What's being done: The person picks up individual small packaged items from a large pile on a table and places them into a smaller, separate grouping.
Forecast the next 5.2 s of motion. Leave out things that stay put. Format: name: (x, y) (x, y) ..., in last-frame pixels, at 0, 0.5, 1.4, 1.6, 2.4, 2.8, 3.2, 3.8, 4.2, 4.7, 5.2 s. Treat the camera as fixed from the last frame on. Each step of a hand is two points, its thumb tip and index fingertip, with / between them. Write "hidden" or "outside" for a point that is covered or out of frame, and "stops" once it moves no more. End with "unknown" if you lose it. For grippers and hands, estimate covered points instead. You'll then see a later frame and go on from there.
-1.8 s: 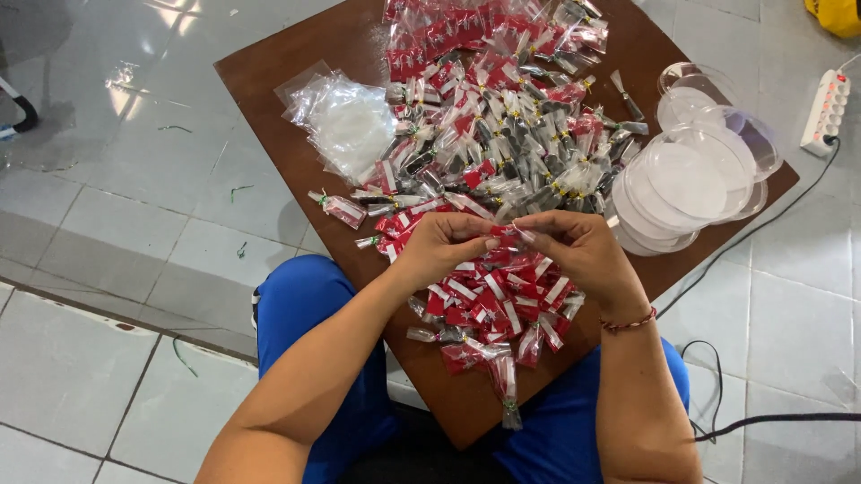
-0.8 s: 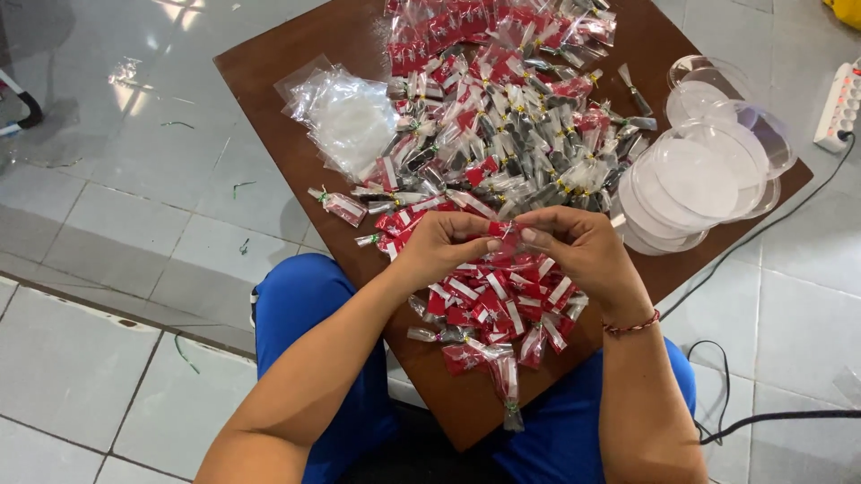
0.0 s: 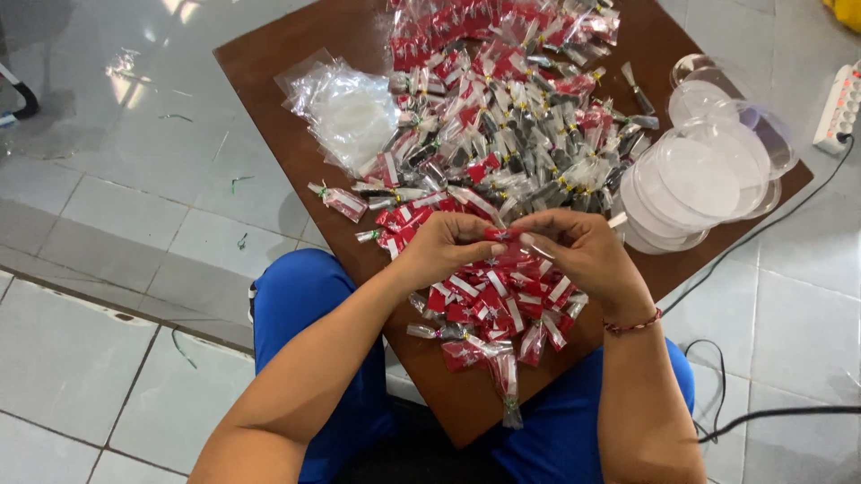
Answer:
clear bag with red card: (504, 238) (504, 240) (512, 240) (505, 250) (503, 258) (504, 257) (504, 255) (510, 243) (498, 218) (497, 232) (504, 243)
left hand: (501, 253)/(507, 240) (503, 256)/(507, 245) (505, 258)/(506, 247) (505, 265)/(507, 254) (511, 273)/(519, 261) (509, 272)/(516, 263) (506, 268)/(516, 260) (500, 254)/(504, 247) (494, 226)/(495, 225) (495, 232)/(491, 200) (498, 231)/(500, 221)
right hand: (522, 240)/(516, 232) (518, 241)/(521, 231) (522, 242)/(522, 228) (523, 247)/(524, 231) (513, 260)/(515, 247) (517, 258)/(517, 245) (514, 257)/(515, 241) (554, 218)/(550, 184) (515, 231)/(582, 154) (508, 231)/(505, 221) (513, 228)/(512, 220)

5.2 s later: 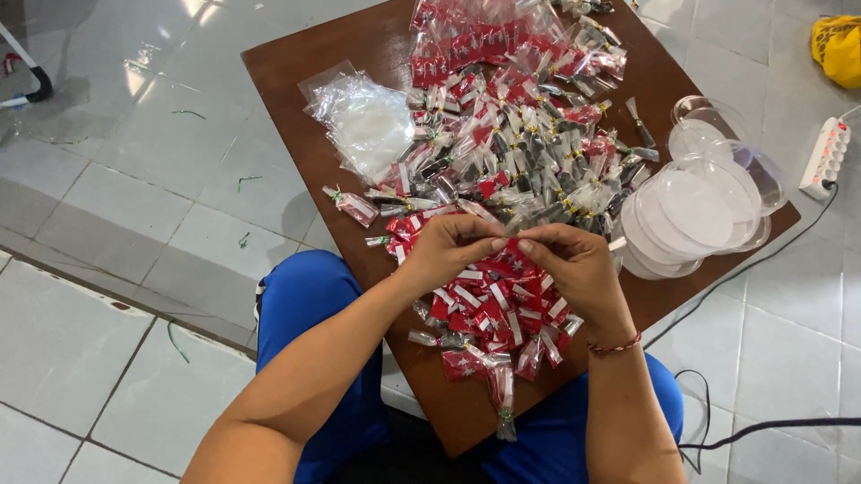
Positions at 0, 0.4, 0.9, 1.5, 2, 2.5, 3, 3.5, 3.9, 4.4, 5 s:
clear bag with red card: (510, 255) (503, 260) (506, 262) (512, 260) (512, 256) (520, 243) (512, 250) (511, 260) (496, 227) (478, 53) (453, 36)
left hand: (505, 244)/(508, 234) (503, 248)/(504, 240) (511, 265)/(515, 245) (504, 249)/(506, 245) (503, 245)/(506, 236) (475, 220)/(481, 208) (496, 243)/(504, 230) (503, 253)/(509, 245) (484, 215)/(488, 208) (472, 55)/(475, 57) (452, 54)/(468, 46)
right hand: (519, 242)/(519, 234) (510, 252)/(509, 233) (514, 253)/(512, 243) (523, 248)/(519, 242) (527, 248)/(521, 240) (550, 231)/(547, 221) (532, 241)/(528, 229) (511, 261)/(511, 235) (527, 243)/(529, 216) (530, 242)/(527, 221) (523, 241)/(519, 223)

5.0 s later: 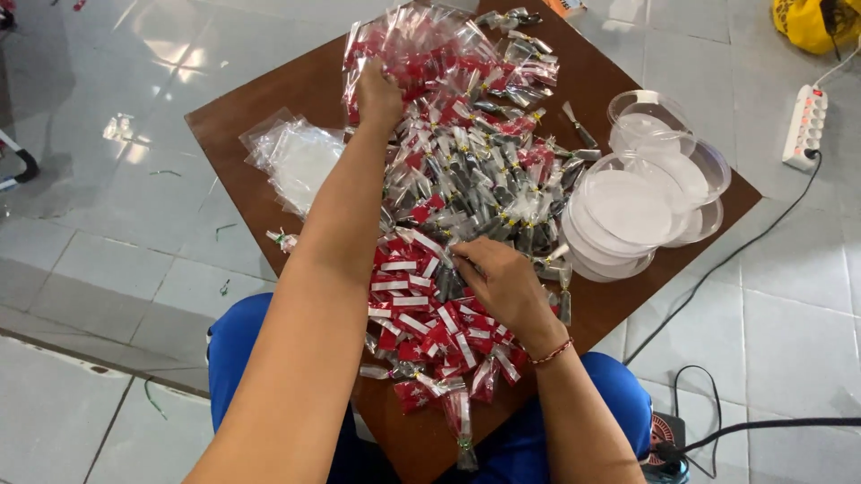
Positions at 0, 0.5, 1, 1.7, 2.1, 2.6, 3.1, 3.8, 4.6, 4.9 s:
empty clear plastic bag: hidden hidden hidden (317, 167) (326, 178) (344, 202) (430, 282) (428, 285) (426, 285) (438, 293)
left hand: (384, 87)/(397, 77) (312, 129)/(294, 123) (321, 195)/(300, 166) (333, 195)/(307, 179) (325, 190)/(319, 186) (340, 200)/(341, 200) (422, 304)/(433, 297) (429, 265)/(430, 295) (419, 266)/(425, 285) (424, 280)/(433, 314)
right hand: (455, 264)/(450, 245) (455, 267)/(451, 250) (455, 262)/(449, 253) (453, 267)/(446, 262) (452, 269)/(446, 262) (454, 269)/(448, 263) (419, 296)/(436, 244) (416, 297)/(433, 311) (422, 297)/(435, 311) (436, 289)/(448, 305)

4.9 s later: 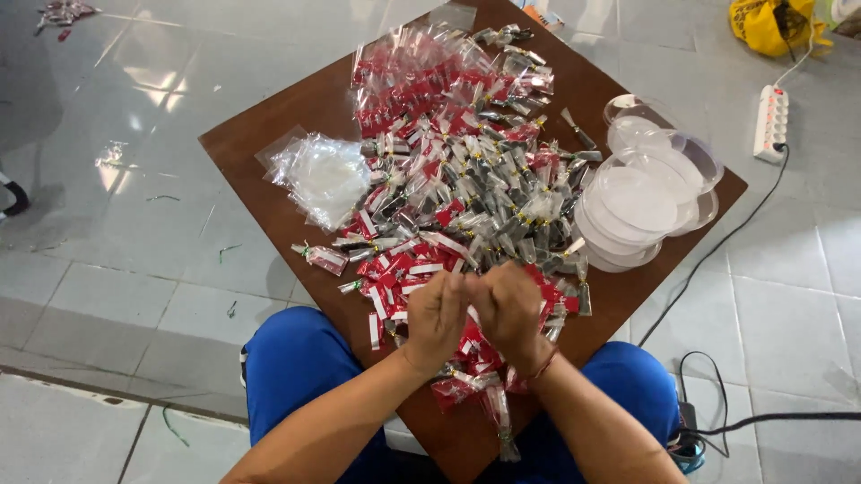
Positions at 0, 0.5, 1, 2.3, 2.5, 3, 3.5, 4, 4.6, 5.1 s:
empty clear plastic bag: (470, 286) (457, 288) (475, 265) (468, 269) (458, 273) (465, 290) (477, 290) (470, 284) (480, 273) (472, 287)
left hand: (456, 274)/(465, 307) (445, 266)/(458, 302) (441, 259)/(451, 245) (461, 259)/(469, 267) (450, 257)/(456, 275) (454, 278)/(459, 322) (470, 296)/(471, 332) (458, 282)/(458, 325) (444, 265)/(457, 260) (459, 280)/(461, 322)
right hand: (464, 284)/(475, 300) (454, 295)/(466, 317) (498, 258)/(507, 278) (469, 256)/(464, 268) (463, 265)/(466, 275) (461, 283)/(470, 291) (479, 278)/(486, 290) (483, 286)/(491, 305) (503, 258)/(502, 275) (475, 275)/(483, 291)

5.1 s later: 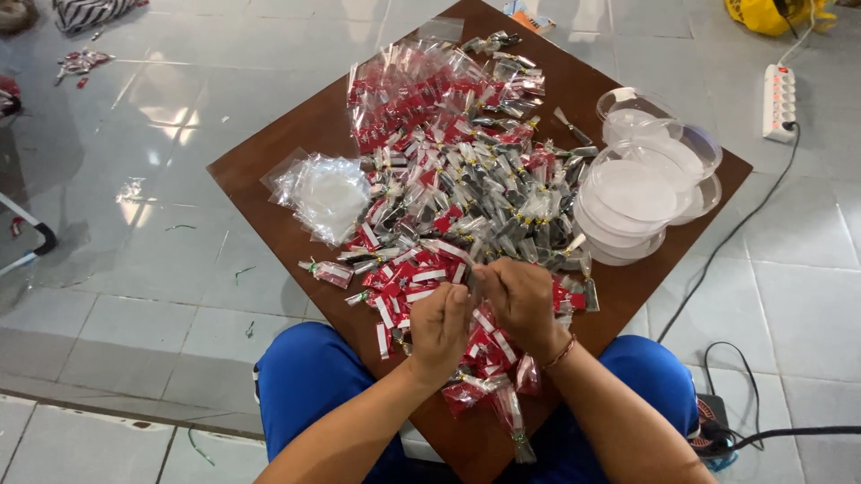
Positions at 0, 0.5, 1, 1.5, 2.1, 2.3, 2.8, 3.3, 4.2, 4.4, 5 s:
empty clear plastic bag: (474, 290) (480, 285) (458, 288) (462, 285) (464, 266) (465, 271) (467, 259) (474, 289) (484, 331) stops
left hand: (460, 284)/(465, 326) (479, 296)/(480, 287) (454, 273)/(459, 290) (452, 274)/(468, 291) (454, 259)/(452, 257) (456, 259)/(454, 259) (461, 233)/(451, 235) (457, 269)/(462, 279) (451, 325)/(458, 346) (450, 320)/(457, 337) (466, 349)/(465, 360)
right hand: (477, 278)/(486, 294) (475, 270)/(484, 277) (453, 295)/(461, 299) (470, 281)/(482, 291) (460, 290)/(472, 240) (477, 262)/(485, 227) (479, 232)/(481, 238) (484, 298)/(496, 311) (499, 298)/(509, 320) (502, 320)/(510, 326) (488, 307)/(501, 314)

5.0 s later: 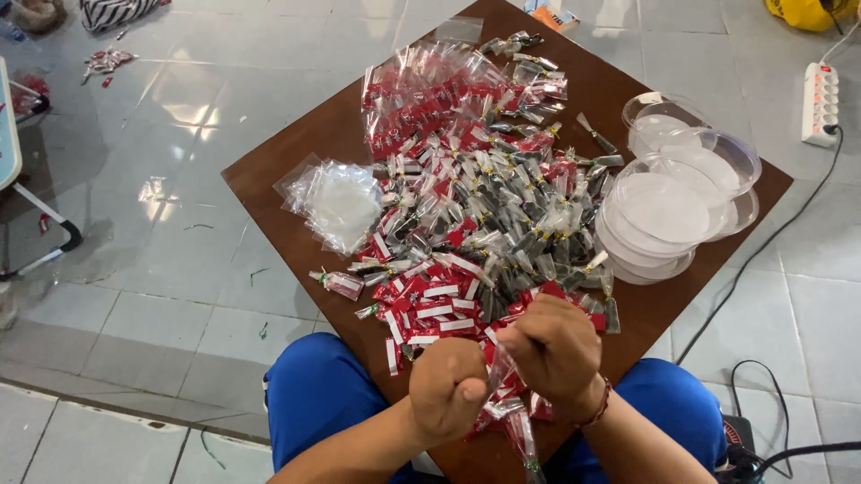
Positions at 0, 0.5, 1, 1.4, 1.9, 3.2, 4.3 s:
left hand: (477, 383)/(476, 390) (471, 346)/(475, 360) (464, 348)/(468, 363) (469, 341)/(485, 356) (486, 375)/(485, 380) (457, 342)/(466, 358) (487, 389)/(486, 392)
right hand: (502, 336)/(516, 343) (458, 393)/(495, 392) (503, 339)/(517, 364) (479, 356)/(498, 373) (492, 324)/(504, 329) (508, 365)/(526, 376) (496, 331)/(502, 334)

